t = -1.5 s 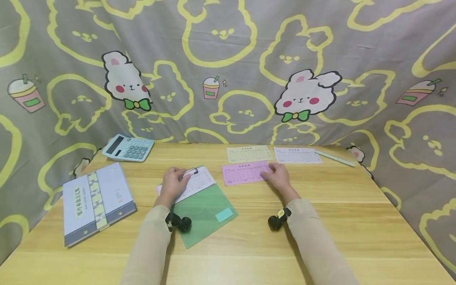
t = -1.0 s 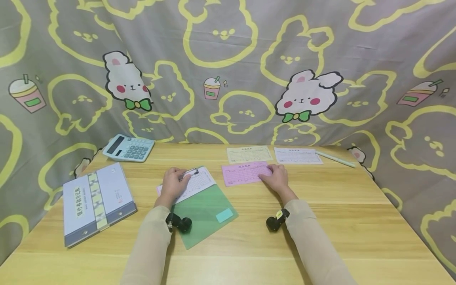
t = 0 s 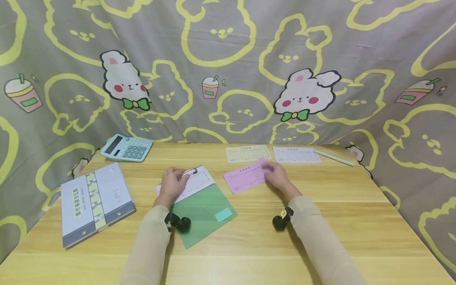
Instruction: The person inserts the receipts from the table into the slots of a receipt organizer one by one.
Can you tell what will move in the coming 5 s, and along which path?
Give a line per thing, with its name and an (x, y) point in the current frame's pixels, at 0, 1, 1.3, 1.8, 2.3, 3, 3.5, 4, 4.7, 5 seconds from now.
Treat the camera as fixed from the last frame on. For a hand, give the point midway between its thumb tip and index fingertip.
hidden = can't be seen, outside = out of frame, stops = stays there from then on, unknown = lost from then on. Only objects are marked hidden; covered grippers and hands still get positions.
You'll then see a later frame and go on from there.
pink receipt: (246, 177) (233, 175) (218, 182) (198, 190) (194, 191) (193, 189) (192, 187) stops
right hand: (266, 171) (256, 172) (239, 179) (221, 186) (213, 188) (210, 187) (209, 188) (206, 186) stops

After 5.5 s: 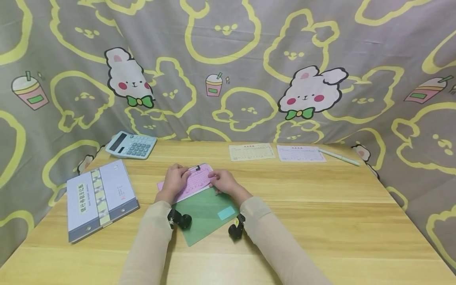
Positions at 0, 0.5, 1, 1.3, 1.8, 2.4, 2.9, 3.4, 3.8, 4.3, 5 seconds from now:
right hand: (209, 180) (208, 180) (208, 181) (209, 181) (209, 180) (210, 177) (241, 164) (289, 152) (317, 154) (316, 160) (311, 163)

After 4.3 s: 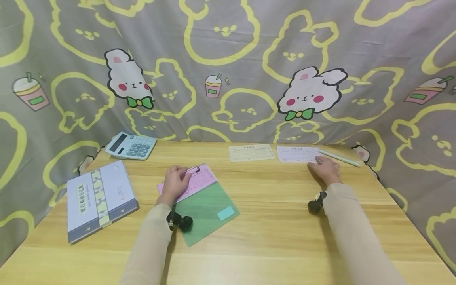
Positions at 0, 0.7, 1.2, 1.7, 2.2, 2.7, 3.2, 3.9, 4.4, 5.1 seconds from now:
white receipt: (299, 155) (296, 160) (294, 164) (293, 165) (295, 166) (296, 167) (290, 167) (278, 167) (249, 168) (210, 186)
right hand: (315, 160) (311, 164) (311, 162) (311, 163) (314, 166) (318, 161) (311, 168) (302, 170) (274, 170) (234, 182)

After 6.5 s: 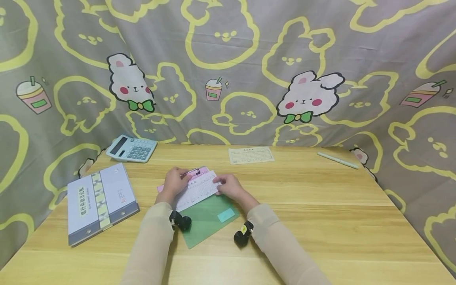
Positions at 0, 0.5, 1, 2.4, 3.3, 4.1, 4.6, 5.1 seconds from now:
right hand: (215, 187) (213, 186) (215, 188) (211, 183) (209, 181) (227, 173) (260, 156) (268, 155)

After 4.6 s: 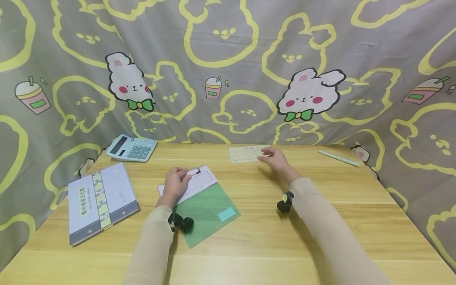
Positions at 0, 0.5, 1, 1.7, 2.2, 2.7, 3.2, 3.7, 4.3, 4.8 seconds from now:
pale yellow receipt: (251, 154) (251, 154) (251, 155) (253, 167) (254, 169) (255, 170) (256, 173) (260, 174) (254, 174) (253, 174)
right hand: (260, 155) (268, 153) (264, 159) (268, 165) (269, 163) (269, 163) (270, 163) (277, 164) (275, 168) (277, 168)

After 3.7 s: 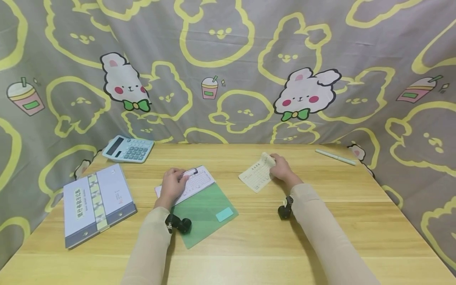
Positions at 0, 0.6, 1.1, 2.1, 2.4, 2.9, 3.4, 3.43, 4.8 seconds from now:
pale yellow receipt: (257, 173) (251, 173) (251, 174) (211, 186) (203, 190) (196, 192) (193, 189) stops
right hand: (274, 163) (272, 167) (274, 168) (234, 178) (225, 181) (213, 187) (211, 184) stops

